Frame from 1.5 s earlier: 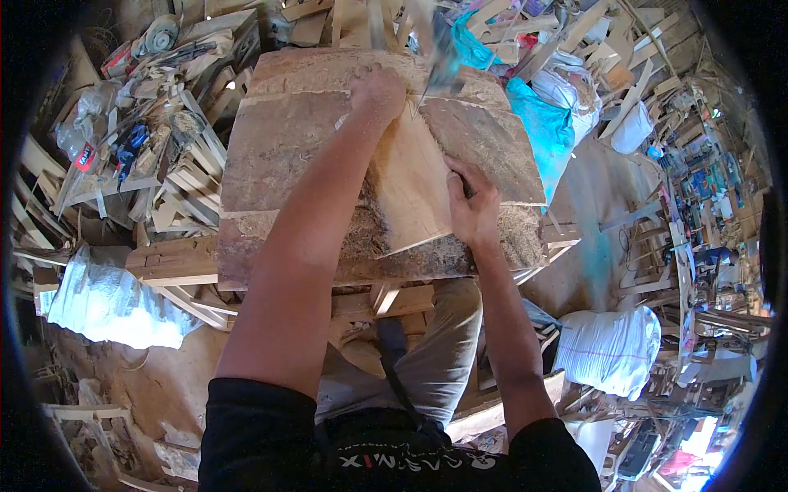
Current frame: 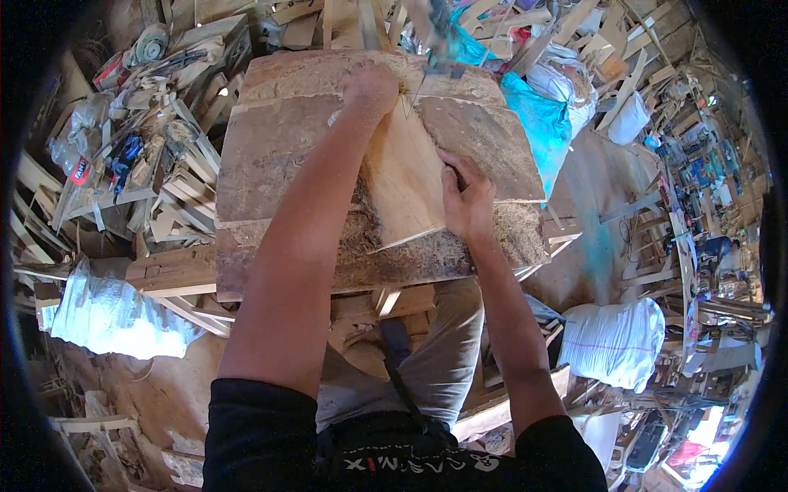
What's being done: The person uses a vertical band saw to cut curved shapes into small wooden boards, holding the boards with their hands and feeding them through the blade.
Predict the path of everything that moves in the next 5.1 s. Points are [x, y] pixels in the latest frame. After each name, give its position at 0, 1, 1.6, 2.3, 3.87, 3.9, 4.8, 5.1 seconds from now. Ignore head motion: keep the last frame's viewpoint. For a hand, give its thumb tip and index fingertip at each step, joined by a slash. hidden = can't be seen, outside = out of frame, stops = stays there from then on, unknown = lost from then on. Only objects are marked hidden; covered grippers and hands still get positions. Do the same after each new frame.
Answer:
light wooden board with curved sides: [405, 176] [403, 169] [403, 168] [401, 165] [399, 156] [399, 156] [400, 150] [397, 148]
left hand: [385, 80]/[376, 73] [383, 81]/[378, 71] [384, 77]/[378, 69] [383, 75]/[378, 65] stops
right hand: [449, 171]/[445, 155] [447, 167]/[443, 150] [447, 163]/[443, 147] [447, 161]/[440, 143] [443, 152]/[439, 135] stops

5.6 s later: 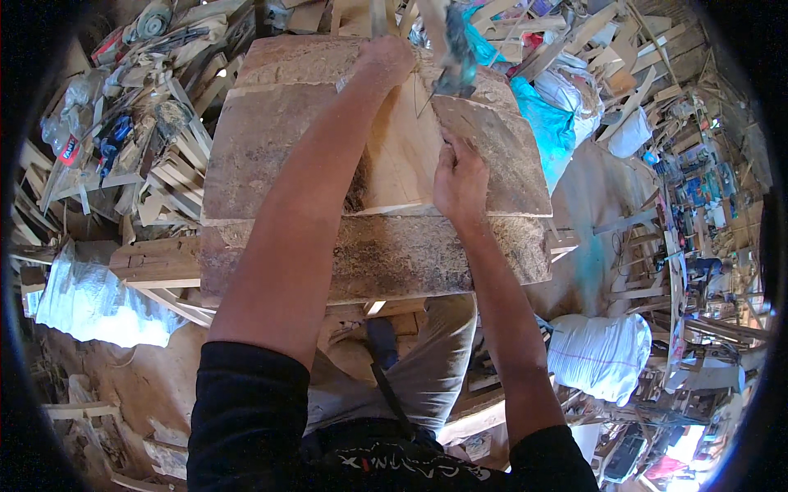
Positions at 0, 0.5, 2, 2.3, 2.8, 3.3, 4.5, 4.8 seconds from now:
light wooden board with curved sides: [401, 145] [398, 141] [395, 132] [392, 132] [397, 126] [400, 124] [397, 117] [398, 115]
left hand: [400, 58]/[395, 51] [401, 56]/[397, 53] [393, 149]/[384, 114] [395, 155]/[387, 118] [396, 143]/[389, 110] [396, 138]/[390, 107] [391, 129]/[389, 97] [391, 125]/[390, 97]
right hand: [447, 150]/[445, 131] [445, 147]/[443, 127] [443, 129]/[440, 114] [429, 110]/[427, 95] [430, 107]/[429, 92] [431, 105]/[430, 88] [430, 100]/[431, 85] [432, 99]/[434, 83]

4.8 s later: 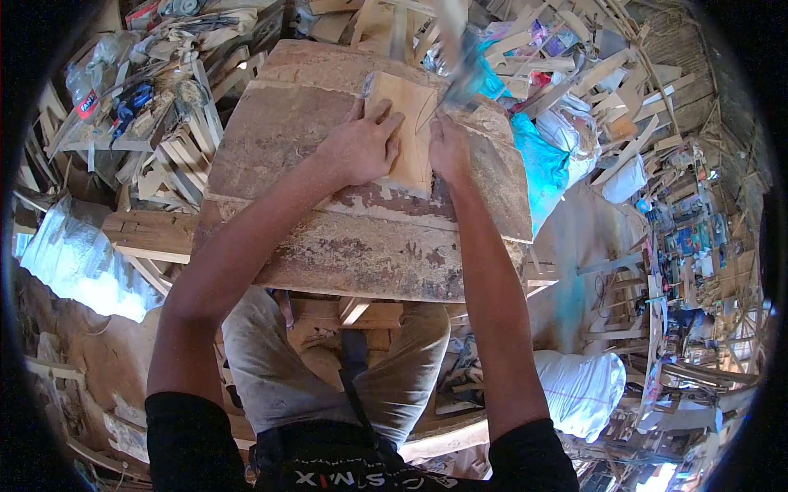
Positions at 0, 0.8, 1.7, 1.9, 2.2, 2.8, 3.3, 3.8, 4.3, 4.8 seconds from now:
light wooden board with curved sides: [400, 130] [401, 127] [400, 125] [399, 123] [400, 123] [400, 120] [401, 119] stops
left hand: [392, 138]/[396, 112] [394, 132]/[397, 108] [393, 129]/[398, 106] [391, 126]/[398, 102] [393, 126]/[399, 103] [393, 123]/[399, 101] [393, 121]/[400, 100] [393, 118]/[399, 98] stops
right hand: [433, 120]/[438, 107] [435, 118]/[438, 112] [432, 115]/[435, 116] [433, 115]/[439, 106] [431, 116]/[435, 114] [430, 113]/[434, 110] [433, 110]/[439, 104] [429, 111]/[433, 114] [428, 118]/[431, 126] [433, 116]/[434, 118]

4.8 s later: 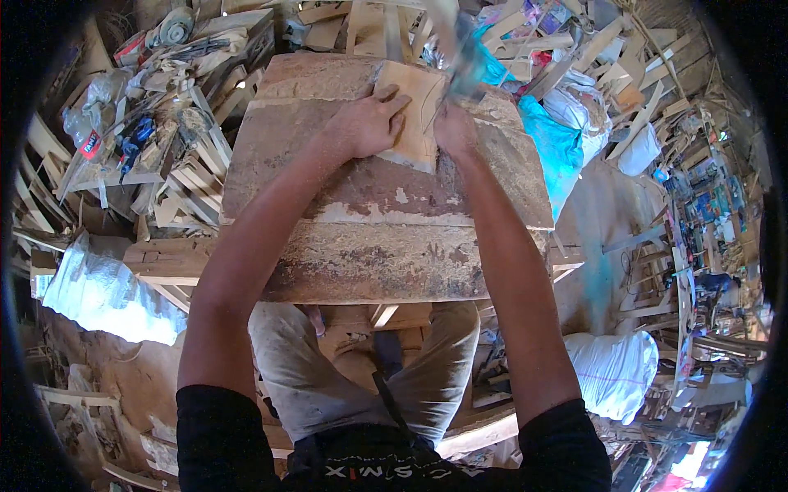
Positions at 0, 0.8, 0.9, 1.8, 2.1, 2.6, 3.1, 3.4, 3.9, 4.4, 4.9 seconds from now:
left hand: [402, 116]/[407, 96] [404, 114]/[409, 94] [402, 112]/[409, 92] [413, 106]/[411, 92] [412, 105]/[408, 96] [408, 102]/[406, 88] stops
right hand: [440, 111]/[441, 113] [440, 106]/[446, 112] [442, 105]/[446, 110] [441, 107]/[446, 101] [437, 106]/[444, 107] [438, 103]/[443, 100] [437, 103]/[442, 101] [436, 107]/[440, 111] [435, 99]/[441, 95] [434, 102]/[438, 100] [431, 111]/[435, 117]

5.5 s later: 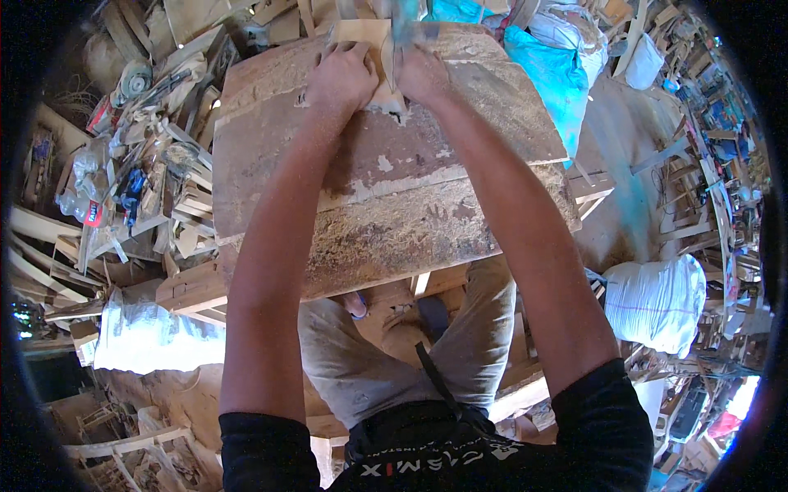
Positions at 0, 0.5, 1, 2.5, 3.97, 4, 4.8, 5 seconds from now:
light wooden board with curved sides: [368, 64] [367, 61] [360, 63] [348, 66] [344, 214] [354, 210] [413, 230] [410, 217]
narrow curved wood offcut: hidden hidden hidden [387, 86] [563, 247] [534, 245] hidden hidden
left hand: [369, 60]/[363, 49] [370, 59]/[366, 47] [371, 56]/[365, 49] [359, 69]/[356, 53] [301, 266]/[280, 197] [312, 273]/[291, 198] [330, 117]/[321, 94] [360, 101]/[347, 75]
right hand: [397, 64]/[404, 66] [397, 56]/[401, 48] [392, 73]/[393, 66] [395, 62]/[394, 52] [533, 254]/[539, 255] [541, 242]/[547, 244] [412, 320]/[432, 249] [400, 314]/[421, 232]

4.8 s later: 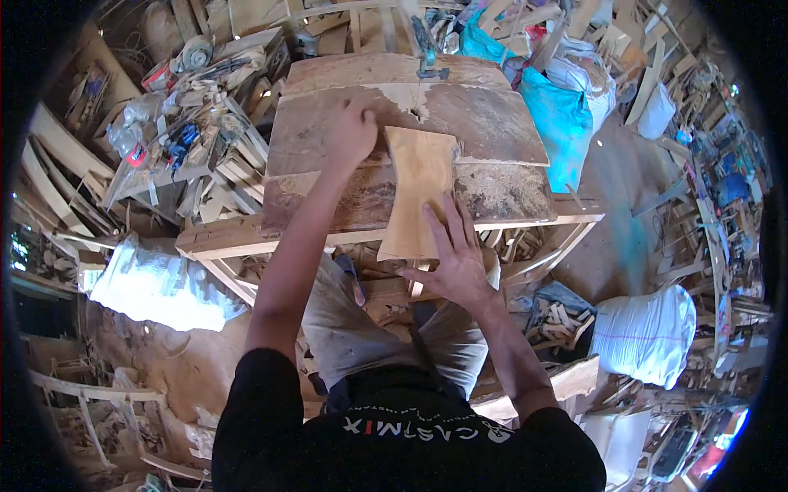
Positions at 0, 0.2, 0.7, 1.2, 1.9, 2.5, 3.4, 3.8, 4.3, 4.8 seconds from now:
light wooden board with curved sides: [419, 193] [417, 193] [428, 172] [434, 162] [437, 161] [440, 162] [439, 157] stops
left hand: [369, 112]/[365, 94] [392, 107]/[385, 86] [400, 96]/[386, 78] [404, 88]/[391, 76] [404, 89]/[393, 76] stops
right hand: [407, 272]/[430, 207] [399, 262]/[424, 193] [413, 235]/[436, 165] [415, 223]/[436, 154] [423, 225]/[439, 153] [431, 224]/[442, 151] [432, 219]/[440, 147] [431, 217]/[441, 146] stops

